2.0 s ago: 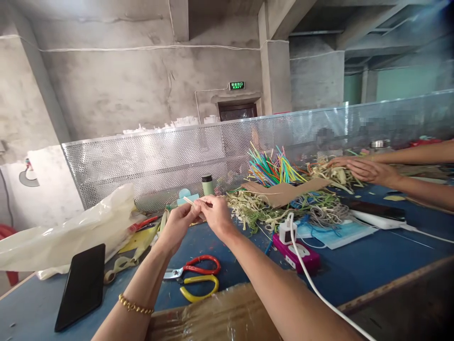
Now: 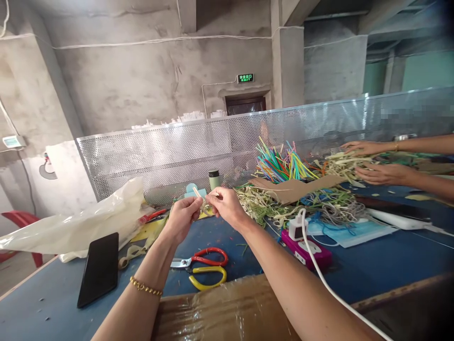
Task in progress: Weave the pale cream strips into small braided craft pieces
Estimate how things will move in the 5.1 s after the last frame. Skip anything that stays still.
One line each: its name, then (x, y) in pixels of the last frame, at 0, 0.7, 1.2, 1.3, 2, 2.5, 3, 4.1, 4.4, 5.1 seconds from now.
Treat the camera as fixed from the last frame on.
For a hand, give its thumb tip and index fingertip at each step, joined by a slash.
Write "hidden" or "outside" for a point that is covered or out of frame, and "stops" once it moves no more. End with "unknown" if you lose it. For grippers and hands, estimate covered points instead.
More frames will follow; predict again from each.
left hand: (205, 197)/(201, 209) (201, 195)/(198, 207) (199, 194)/(199, 203) (199, 194)/(197, 205) (196, 194)/(190, 202) (201, 192)/(199, 201) (199, 194)/(192, 202) (214, 204)/(211, 213) (209, 200)/(206, 208) (205, 199)/(198, 207)
right hand: (204, 195)/(210, 202) (198, 198)/(204, 209) (199, 198)/(200, 207) (198, 198)/(202, 205) (202, 203)/(199, 208) (200, 199)/(203, 205) (202, 197)/(203, 204) (202, 197)/(206, 202) (202, 196)/(205, 199) (200, 197)/(208, 204)

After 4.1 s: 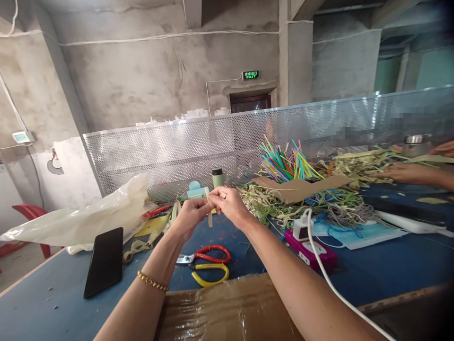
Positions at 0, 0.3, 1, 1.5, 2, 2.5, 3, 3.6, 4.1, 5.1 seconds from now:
pale cream woven strip piece: (209, 203) (207, 204) (205, 204) (207, 204) (206, 203) (204, 199) (205, 202) (203, 199) (203, 195) (199, 196)
left hand: (218, 203)/(215, 212) (212, 199)/(209, 206) (209, 197)/(202, 206) (211, 200)/(204, 208) (208, 196)/(203, 206) (207, 196)/(205, 200) (207, 196)/(207, 204) (206, 197)/(206, 199) (207, 197)/(207, 197) (201, 194)/(200, 196)
right hand: (206, 196)/(209, 200) (205, 194)/(208, 198) (204, 196)/(211, 203) (207, 196)/(213, 202) (204, 197)/(210, 201) (204, 197)/(210, 202) (204, 199)/(212, 202) (216, 189)/(215, 194) (208, 200)/(211, 209) (205, 195)/(208, 198)

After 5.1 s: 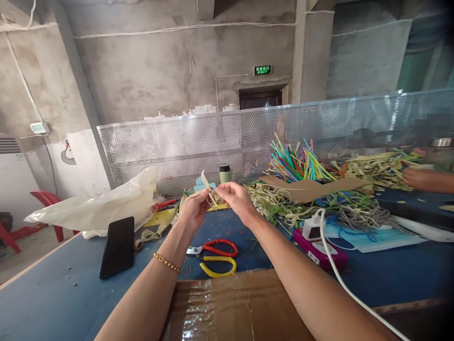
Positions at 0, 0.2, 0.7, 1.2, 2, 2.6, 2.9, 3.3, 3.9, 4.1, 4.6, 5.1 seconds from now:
pale cream woven strip piece: (209, 190) (214, 191) (214, 193) (214, 195) (219, 202) (224, 205) (225, 208) (224, 206) (224, 205) (220, 198) (220, 200) (222, 201)
left hand: (212, 188)/(211, 190) (218, 191)/(218, 191) (220, 194)/(219, 198) (220, 197)/(218, 201) (227, 200)/(222, 201) (231, 205)/(225, 210) (229, 209)/(226, 214) (229, 204)/(225, 209) (229, 207)/(224, 211) (222, 197)/(218, 203) (224, 198)/(223, 202) (227, 200)/(225, 205)
right hand: (215, 189)/(218, 192) (218, 192)/(219, 195) (221, 190)/(222, 194) (219, 190)/(220, 195) (219, 191)/(223, 196) (221, 184)/(222, 189) (218, 200)/(222, 203) (218, 195)/(223, 199) (220, 190)/(222, 196) (226, 182)/(228, 194) (219, 193)/(221, 197) (222, 192)/(225, 197)

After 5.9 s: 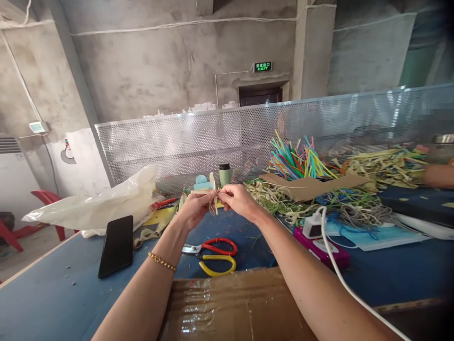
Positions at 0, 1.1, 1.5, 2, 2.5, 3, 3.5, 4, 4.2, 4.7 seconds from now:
left hand: (219, 193)/(221, 197) (219, 194)/(218, 192) (217, 190)/(215, 194) (214, 187)/(212, 194) (214, 191)/(217, 188) (217, 190)/(215, 199) (215, 192)/(212, 200) (220, 193)/(220, 200) (220, 193)/(218, 201) (217, 189)/(211, 201)
right hand: (217, 194)/(221, 202) (216, 193)/(220, 201) (216, 195)/(216, 200) (215, 197)/(217, 204) (218, 188)/(217, 194) (217, 193)/(219, 198) (217, 195)/(219, 199) (219, 188)/(222, 195) (217, 189)/(220, 196) (216, 190)/(217, 195)

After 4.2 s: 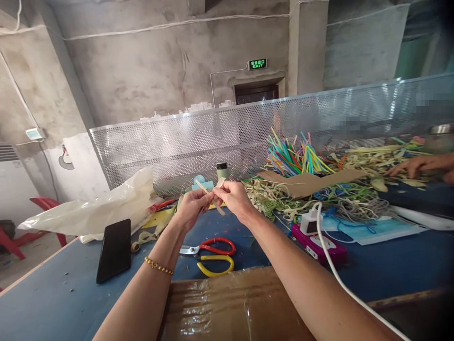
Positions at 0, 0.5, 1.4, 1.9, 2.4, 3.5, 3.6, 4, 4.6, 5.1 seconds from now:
pale cream woven strip piece: (211, 196) (208, 196) (213, 194) (214, 197) (218, 197) (219, 203) (218, 200) (211, 194) stops
left hand: (216, 193)/(214, 201) (212, 190)/(207, 202) (221, 197)/(218, 205) (221, 200)/(218, 207) (219, 196)/(219, 202) (224, 202)/(222, 209) (223, 201)/(224, 209) (213, 198)/(211, 195) stops
right hand: (213, 189)/(216, 196) (212, 190)/(213, 195) (216, 189)/(220, 196) (217, 190)/(220, 196) (213, 191)/(217, 194) (214, 193)/(217, 198) (213, 193)/(216, 198) (224, 183)/(223, 186) (217, 194)/(215, 196) (217, 195)/(213, 198)

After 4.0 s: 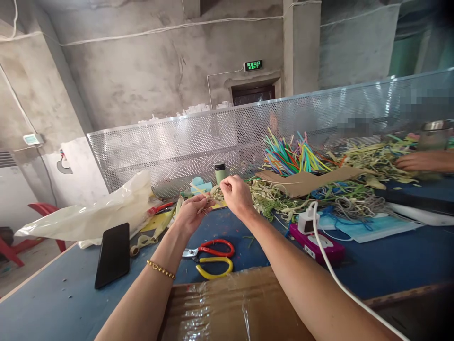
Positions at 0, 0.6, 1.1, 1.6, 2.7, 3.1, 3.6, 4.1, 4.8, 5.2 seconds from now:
left hand: (211, 199)/(209, 197) (214, 197)/(213, 196) (212, 197)/(210, 196) (212, 195)/(211, 199) (212, 197)/(213, 197) (212, 199)/(210, 198) (213, 196)/(213, 196) (220, 196)/(217, 195) (214, 191)/(213, 196) (217, 196)/(218, 200)
right hand: (222, 184)/(220, 188) (215, 195)/(213, 198) (214, 196)/(211, 199) (211, 199)/(214, 204) (210, 195)/(213, 200) (212, 196)/(215, 199) (212, 193)/(213, 196) (211, 189)/(213, 193) (212, 191)/(214, 196) (213, 186)/(217, 192)

